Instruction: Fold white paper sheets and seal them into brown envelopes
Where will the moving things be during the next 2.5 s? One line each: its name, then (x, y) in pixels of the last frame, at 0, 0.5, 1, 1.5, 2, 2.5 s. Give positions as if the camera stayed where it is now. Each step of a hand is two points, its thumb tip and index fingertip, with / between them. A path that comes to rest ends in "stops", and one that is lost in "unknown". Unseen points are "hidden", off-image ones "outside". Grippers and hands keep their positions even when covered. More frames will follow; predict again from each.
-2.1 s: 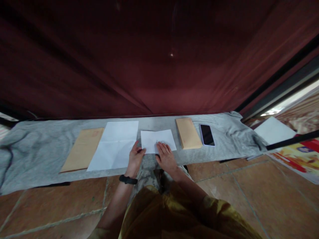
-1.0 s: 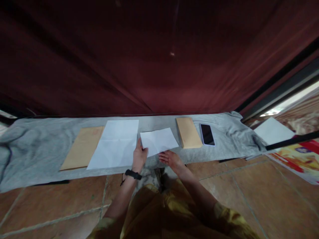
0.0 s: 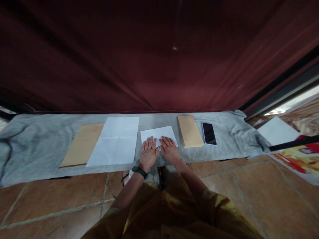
left hand: (158, 148)/(156, 139) (154, 151)/(150, 142) (155, 153)/(154, 143) (159, 155)/(158, 145) (159, 148)/(157, 139) (163, 146)/(163, 138)
right hand: (162, 147)/(159, 140) (168, 148)/(167, 141) (169, 150)/(167, 142) (168, 153)/(165, 145) (171, 155)/(169, 146) (165, 160)/(162, 151)

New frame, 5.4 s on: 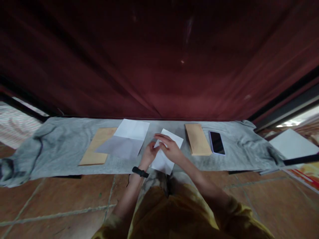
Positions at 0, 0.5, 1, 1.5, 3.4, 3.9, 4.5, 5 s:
folded white paper: (167, 151) (156, 147) (163, 130) (160, 153) (160, 151) stops
brown envelope with red print: (98, 145) (98, 145) (98, 145) (98, 145) (99, 144) (102, 147) (106, 150) (110, 150)
left hand: (161, 144)/(158, 141) (153, 143)/(148, 144) (152, 138)/(150, 137) (153, 157)/(151, 153) (99, 155)/(87, 156) unknown
right hand: (160, 143)/(152, 137) (171, 149)/(169, 149) (175, 135)/(176, 137) (173, 157)/(171, 159) (173, 155)/(171, 149) stops

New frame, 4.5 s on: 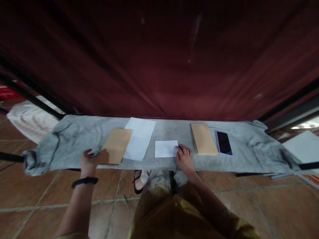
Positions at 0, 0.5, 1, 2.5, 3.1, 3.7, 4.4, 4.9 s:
left hand: (99, 147)/(92, 148) (160, 160)/(157, 149) (169, 159)/(170, 149) (171, 166)/(172, 155) (166, 167)/(164, 154) (169, 155)/(169, 146) (170, 150)/(166, 141) (168, 151)/(163, 142)
right hand: (179, 153)/(176, 148) (179, 153)/(177, 147) (172, 154)/(169, 148) (172, 161)/(168, 154) (179, 163)/(176, 155) (174, 154)/(171, 147) (173, 148)/(172, 142) (177, 149)/(176, 142)

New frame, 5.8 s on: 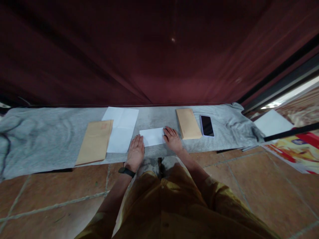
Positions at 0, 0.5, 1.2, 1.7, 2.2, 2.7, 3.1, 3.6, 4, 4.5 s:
left hand: (143, 145)/(143, 137) (143, 145)/(144, 137) (156, 152)/(156, 143) (152, 156)/(151, 146) (151, 156)/(149, 146) (151, 156)/(150, 146) (153, 155)/(153, 146) (144, 150)/(143, 144) (143, 142)/(141, 141) (150, 143)/(148, 144)
right hand: (164, 137)/(162, 130) (156, 153)/(153, 145) (163, 151)/(161, 143) (164, 151)/(162, 143) (162, 143)/(161, 138) (162, 138)/(160, 132) (156, 152)/(153, 145) (165, 150)/(162, 143) (164, 149)/(161, 143) (162, 146)/(158, 139)

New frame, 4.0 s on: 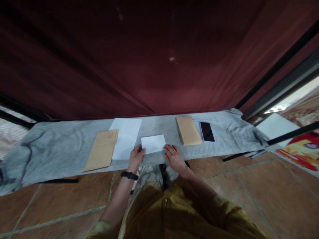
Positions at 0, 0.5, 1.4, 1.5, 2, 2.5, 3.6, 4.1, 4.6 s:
folded white paper: (154, 144) (155, 144) (161, 141) stops
left hand: (145, 149)/(144, 148) (152, 149)/(150, 150) (158, 150)/(156, 146) (156, 150)/(154, 145) (151, 147)/(152, 140) (156, 152)/(157, 147) (156, 159)/(154, 152) (159, 150)/(158, 141) (158, 147)/(157, 139)
right hand: (166, 155)/(163, 149) (164, 152)/(160, 145) (164, 149)/(164, 150) (165, 150)/(164, 152) (163, 158)/(159, 151) (161, 158)/(159, 152) (170, 153)/(169, 147) (163, 148)/(161, 142) (160, 144)/(159, 139)

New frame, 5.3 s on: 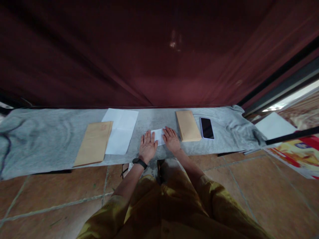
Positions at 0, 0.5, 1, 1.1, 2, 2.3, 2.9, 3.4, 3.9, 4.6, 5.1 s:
left hand: (157, 142)/(154, 133) (155, 142)/(154, 133) (156, 142)/(154, 133) (156, 142)/(153, 133) (152, 150)/(150, 140) (154, 154)/(151, 143) (156, 160)/(154, 149) (158, 151)/(154, 141) (157, 150)/(153, 139) (156, 146)/(152, 137) (161, 142)/(158, 134)
right hand: (163, 136)/(163, 130) (158, 148)/(156, 141) (164, 138)/(164, 131) (165, 136)/(165, 130) (162, 143)/(161, 136) (162, 143)/(161, 136) (162, 143)/(161, 136) (162, 143)/(161, 136) (166, 142)/(166, 135) (171, 142)/(170, 134) (166, 145)/(164, 139)

